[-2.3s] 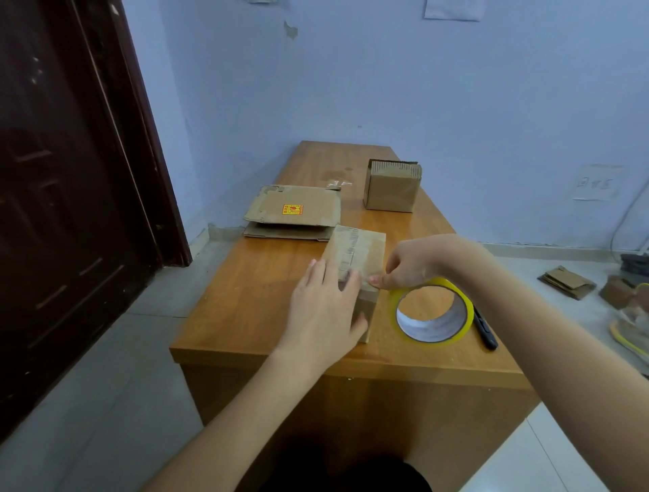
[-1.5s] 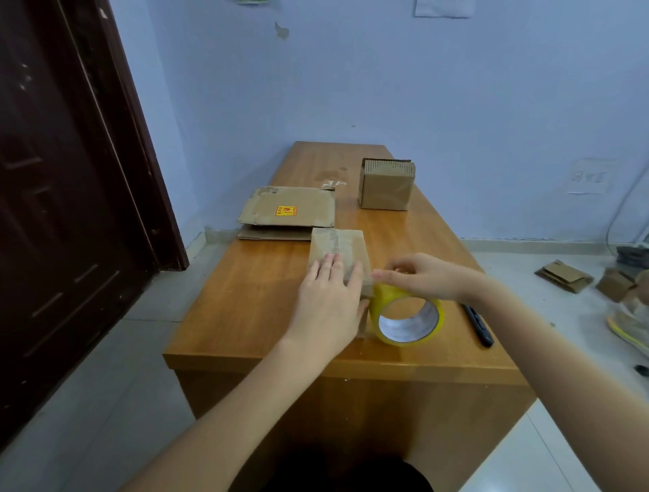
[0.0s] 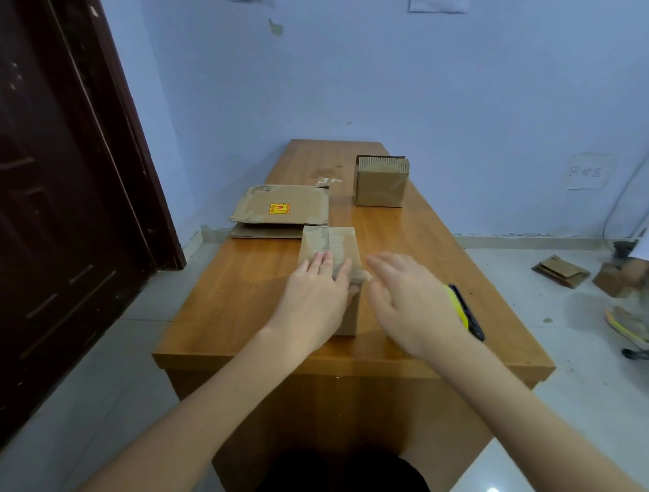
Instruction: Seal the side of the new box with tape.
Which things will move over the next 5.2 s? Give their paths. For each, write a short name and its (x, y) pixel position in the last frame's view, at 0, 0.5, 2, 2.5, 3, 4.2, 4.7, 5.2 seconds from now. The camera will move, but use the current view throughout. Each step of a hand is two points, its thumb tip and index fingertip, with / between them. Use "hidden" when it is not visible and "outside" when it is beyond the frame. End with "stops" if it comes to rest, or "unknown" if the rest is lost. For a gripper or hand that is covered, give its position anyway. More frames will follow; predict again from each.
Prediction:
black utility knife: (467, 312) (467, 312) (464, 302) (473, 279) (406, 300) (420, 329) (509, 279) (474, 310)
left hand: (353, 281)/(350, 244) (357, 279)/(351, 244) (365, 281)/(348, 257) (366, 278)/(352, 255) (359, 270)/(361, 241) stops
right hand: (370, 270)/(365, 254) (363, 309)/(361, 268) (456, 295)/(472, 309) (469, 287)/(475, 286) (405, 292)/(394, 290) (436, 322)/(397, 308) (496, 286)/(502, 279) (475, 320)/(484, 320)

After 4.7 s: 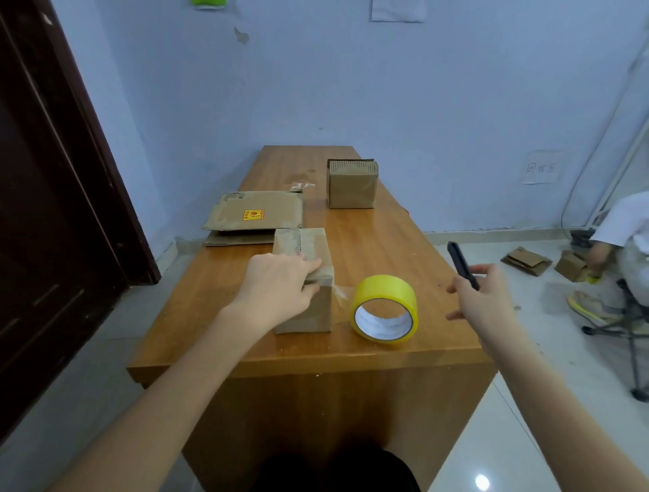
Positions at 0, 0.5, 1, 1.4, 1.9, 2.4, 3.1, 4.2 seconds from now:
yellow tape roll: (384, 308) (384, 308) (384, 308) (385, 314) (387, 331) (422, 344) (416, 310) (402, 315)
black utility knife: (463, 267) (439, 299) (436, 300) (432, 302) (422, 305) stops
left hand: (328, 269)/(332, 239) (327, 268)/(333, 238) (334, 273)/(335, 239) (342, 274)/(349, 242) (338, 273)/(347, 246) (338, 277)/(351, 245) (345, 277)/(344, 239) (314, 291)/(313, 260)
right hand: (458, 276)/(463, 269) (444, 310)/(453, 309) (352, 248)/(340, 256) (342, 281)/(347, 291) (355, 283)/(358, 296) (391, 294)/(390, 305) (399, 342)/(386, 327) (338, 320)/(328, 265)

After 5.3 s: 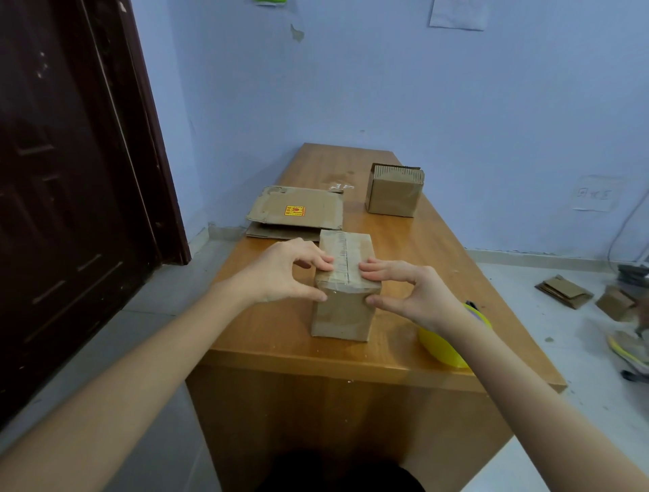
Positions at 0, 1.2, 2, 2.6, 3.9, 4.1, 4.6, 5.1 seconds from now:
small brown cardboard box: (346, 285) (345, 285) (347, 285) (345, 285) (324, 287) (327, 255) (393, 220) (409, 204)
left hand: (327, 295)/(335, 264) (342, 261)/(339, 268) (345, 285)/(334, 268) (339, 289)/(336, 266) (309, 224)/(295, 229) (310, 186)/(291, 195) (376, 192)/(354, 193) (402, 210)/(365, 195)
right hand: (367, 302)/(360, 273) (364, 265)/(359, 273) (346, 291)/(359, 276) (354, 288)/(361, 274) (358, 285)/(377, 292) (366, 243)/(376, 253) (416, 218)/(428, 212) (429, 220)/(448, 202)

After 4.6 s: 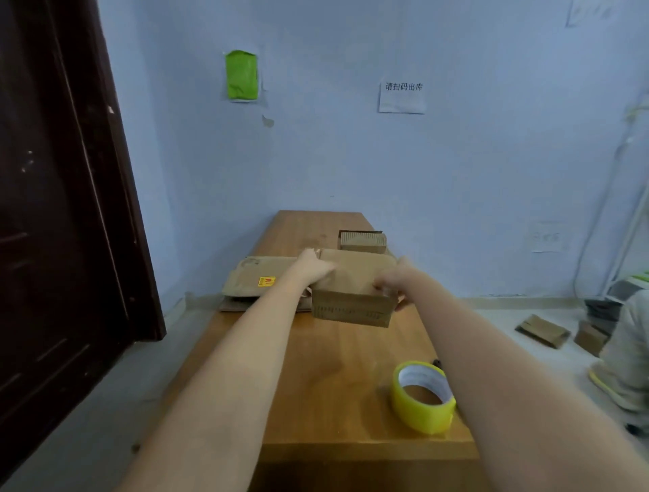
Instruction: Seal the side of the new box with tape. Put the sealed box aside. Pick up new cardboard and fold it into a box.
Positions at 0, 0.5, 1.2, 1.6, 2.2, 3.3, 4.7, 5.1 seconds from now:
small brown cardboard box: (354, 288) (372, 266) (370, 269) (366, 261) (371, 259) stops
cardboard carton with yellow and red sticker: (264, 277) (264, 277) (264, 277) (264, 277) (264, 277) (269, 278) (288, 262) (296, 266)
left hand: (337, 264)/(318, 265) (365, 276)/(331, 263) (355, 281)/(340, 267) (352, 275)/(339, 265) (354, 271)/(324, 258) (247, 280)/(227, 284) (264, 238)/(226, 232) (261, 230)/(215, 229)
right hand: (374, 285)/(384, 279) (391, 283)/(405, 265) (384, 283)/(394, 276) (384, 278)/(390, 269) (393, 274)/(396, 274) (300, 278)/(314, 284) (326, 230)/(324, 207) (350, 203)/(360, 196)

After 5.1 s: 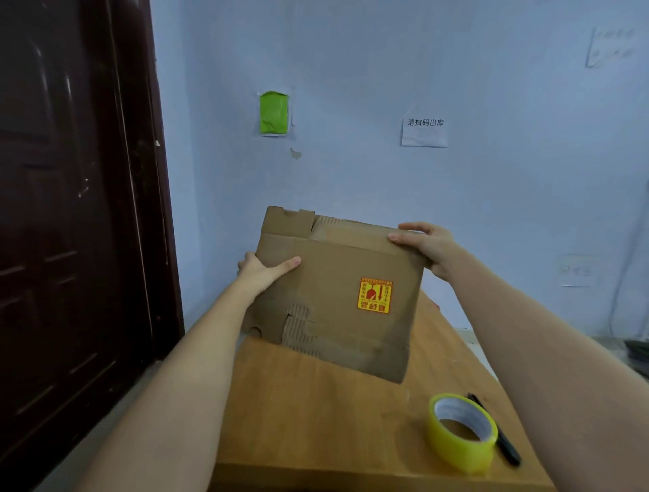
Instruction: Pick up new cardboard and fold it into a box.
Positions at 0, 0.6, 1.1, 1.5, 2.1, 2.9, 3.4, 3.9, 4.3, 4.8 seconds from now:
cardboard carton with yellow and red sticker: (335, 292) (347, 301) (352, 314) (354, 319) (339, 357) (346, 355) (348, 358) stops
left hand: (302, 257)/(257, 255) (316, 276)/(262, 278) (326, 284)/(281, 285) (340, 296)/(321, 288) (305, 344)/(292, 319) (291, 287)/(307, 300) (294, 314)/(307, 304) (303, 324)/(308, 285) (295, 298)/(310, 292) (299, 292)/(309, 305)
right hand: (387, 235)/(396, 228) (413, 268)/(424, 273) (408, 300)/(427, 296) (396, 309)/(413, 305) (410, 338)/(402, 331) (406, 296)/(409, 292) (401, 313)/(400, 301) (407, 334)/(387, 309) (409, 335)/(385, 311) (400, 329)/(384, 320)

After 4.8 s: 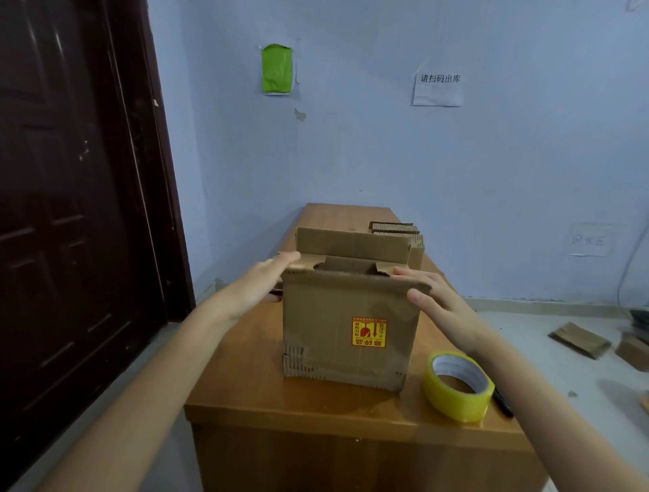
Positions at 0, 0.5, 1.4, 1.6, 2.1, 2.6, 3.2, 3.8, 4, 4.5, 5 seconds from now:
cardboard carton with yellow and red sticker: (350, 314) (350, 315) (349, 319) (350, 321) (352, 271) (352, 296) (346, 306) (351, 313) (352, 314) (353, 327) (353, 328)
left hand: (298, 248)/(309, 263) (295, 262)/(296, 266) (310, 259)/(303, 264) (306, 267)/(295, 265) (301, 253)/(297, 227) (302, 320)/(302, 276) (297, 354)/(288, 298) (318, 340)/(291, 302) (320, 351)/(293, 303) (315, 326)/(297, 309) (295, 264)/(299, 277)
right hand: (401, 285)/(385, 278) (403, 280)/(408, 258) (393, 264)/(399, 271) (400, 270)/(404, 264) (410, 257)/(404, 248) (401, 294)/(412, 304) (386, 334)/(402, 296) (388, 344)/(403, 297) (391, 349)/(405, 303) (421, 311)/(411, 308) (411, 280)/(408, 287)

